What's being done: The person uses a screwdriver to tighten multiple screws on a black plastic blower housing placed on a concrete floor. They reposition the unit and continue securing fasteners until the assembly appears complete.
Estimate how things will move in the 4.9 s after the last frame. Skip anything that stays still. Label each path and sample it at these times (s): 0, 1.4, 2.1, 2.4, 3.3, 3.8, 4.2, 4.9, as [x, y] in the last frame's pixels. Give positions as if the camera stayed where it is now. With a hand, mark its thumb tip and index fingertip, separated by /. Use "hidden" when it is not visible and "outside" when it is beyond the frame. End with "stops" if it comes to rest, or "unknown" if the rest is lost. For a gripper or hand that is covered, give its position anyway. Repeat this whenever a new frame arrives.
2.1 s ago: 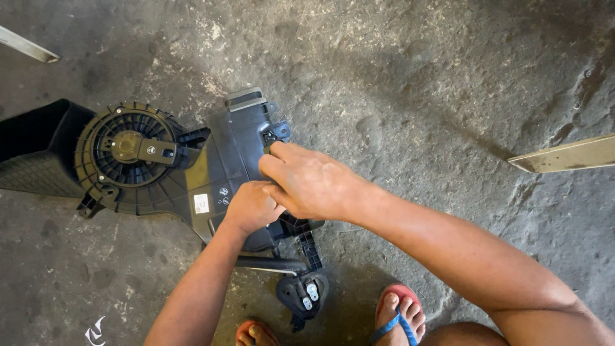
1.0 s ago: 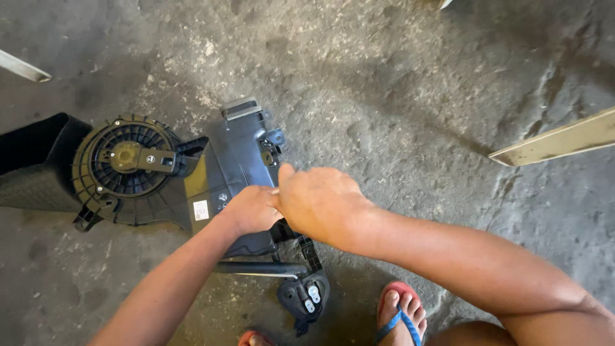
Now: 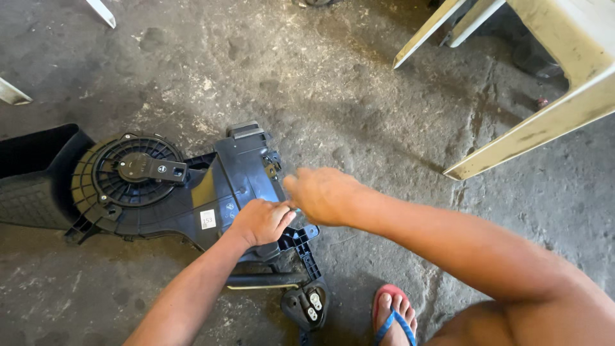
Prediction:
blue and black screwdriver: [291, 206] [288, 205] [292, 203] [292, 200] [289, 205] [290, 213] [294, 220] [285, 222]
left hand: [292, 217]/[283, 216] [293, 219]/[279, 222] [292, 219]/[280, 221] [294, 220]/[277, 223] [294, 221]/[281, 220] [294, 227]/[273, 226] [289, 229]/[279, 224] [286, 227]/[279, 221]
right hand: [297, 210]/[294, 194] [299, 215]/[284, 202] [299, 218]/[286, 194] [300, 218]/[292, 194] [306, 210]/[281, 195] [290, 232]/[283, 226] [282, 224]/[283, 224] [283, 229]/[284, 226]

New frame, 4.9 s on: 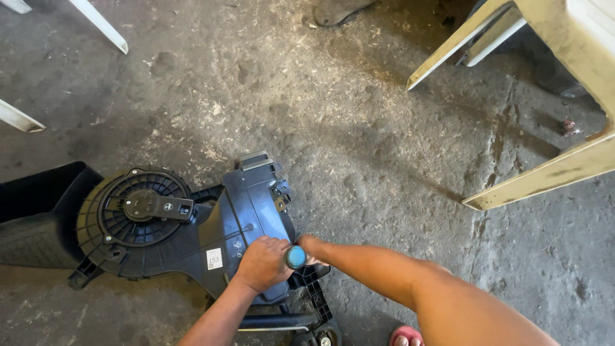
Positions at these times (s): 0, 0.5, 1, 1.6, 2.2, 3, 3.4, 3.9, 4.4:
black plastic blower housing: [210, 228] [210, 228] [210, 228] [210, 228] [210, 228] [212, 225] [220, 200] stops
blue and black screwdriver: [294, 259] [299, 259] [286, 246] [331, 202] [340, 219] [271, 160] [349, 174] [373, 276] [367, 219]
handful of small metal screws: hidden hidden hidden hidden hidden hidden hidden [331, 256] [291, 265]
left hand: [295, 264]/[288, 257] [296, 268]/[290, 258] [299, 256]/[284, 258] [349, 233]/[336, 234] [266, 252]/[282, 254] [218, 297]/[200, 303] [211, 255]/[218, 249] [325, 238]/[330, 243] [267, 251]/[284, 251]
right hand: [293, 257]/[294, 254] [294, 261]/[296, 253] [301, 260]/[296, 244] [329, 190]/[313, 188] [320, 203]/[328, 220] [270, 172]/[273, 156] [329, 181]/[341, 174] [373, 300]/[360, 270] [362, 230]/[364, 207]

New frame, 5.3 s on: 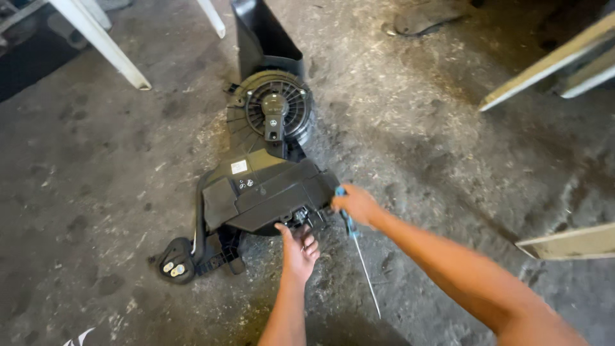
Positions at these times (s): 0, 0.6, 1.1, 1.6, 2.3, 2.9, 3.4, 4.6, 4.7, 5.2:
black plastic blower housing: [260, 161] [266, 199] [266, 199] [260, 192] [286, 169] [294, 171] [294, 171] [302, 169] [299, 167] [281, 165]
blue and black screwdriver: [351, 228] [333, 305] [335, 306] [335, 285] [372, 234] [370, 228] [393, 240] [426, 284] stops
handful of small metal screws: [305, 247] hidden hidden hidden hidden hidden hidden [331, 264] stops
left hand: [272, 227]/[304, 233] [237, 267]/[264, 276] [237, 268]/[266, 272] [242, 262]/[273, 272] [318, 227]/[341, 242] [334, 269]/[335, 255] [351, 266]/[350, 268] [310, 238]/[316, 240] [304, 237]/[312, 240] [253, 226]/[276, 244]
right hand: [332, 204]/[336, 207] [314, 299]/[317, 283] [312, 295]/[318, 285] [316, 269]/[319, 262] [369, 213]/[377, 209] [366, 211]/[375, 201] [386, 220]/[395, 211] [377, 226]/[382, 208] [372, 221]/[374, 205] [322, 171]/[317, 159]

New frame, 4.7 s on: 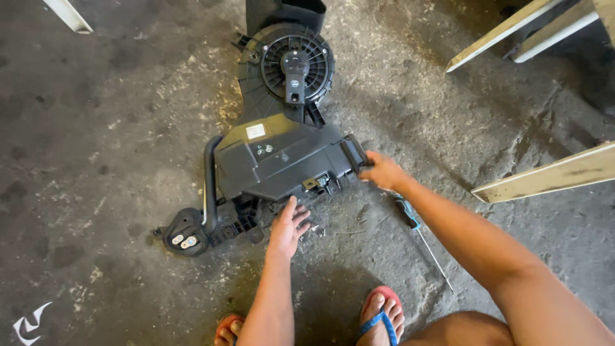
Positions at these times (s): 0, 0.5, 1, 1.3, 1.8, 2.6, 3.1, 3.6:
black plastic blower housing: [278, 126] [263, 122] [268, 99] [252, 95] [248, 95] [252, 95] [253, 99] [262, 97]
left hand: [291, 200]/[297, 203] [238, 192]/[264, 209] [261, 143]/[233, 144] [275, 75]/[256, 20] [254, 59]/[244, 27] [256, 134]/[186, 49] [234, 133]/[179, 56] [262, 171]/[194, 99]
right hand: [357, 177]/[357, 161] [321, 119]/[312, 108] [291, 71]/[293, 79] [275, 24]/[266, 48] [265, 29]/[265, 53] [268, 36]/[285, 65] [277, 40]/[299, 72] [289, 47]/[308, 75]

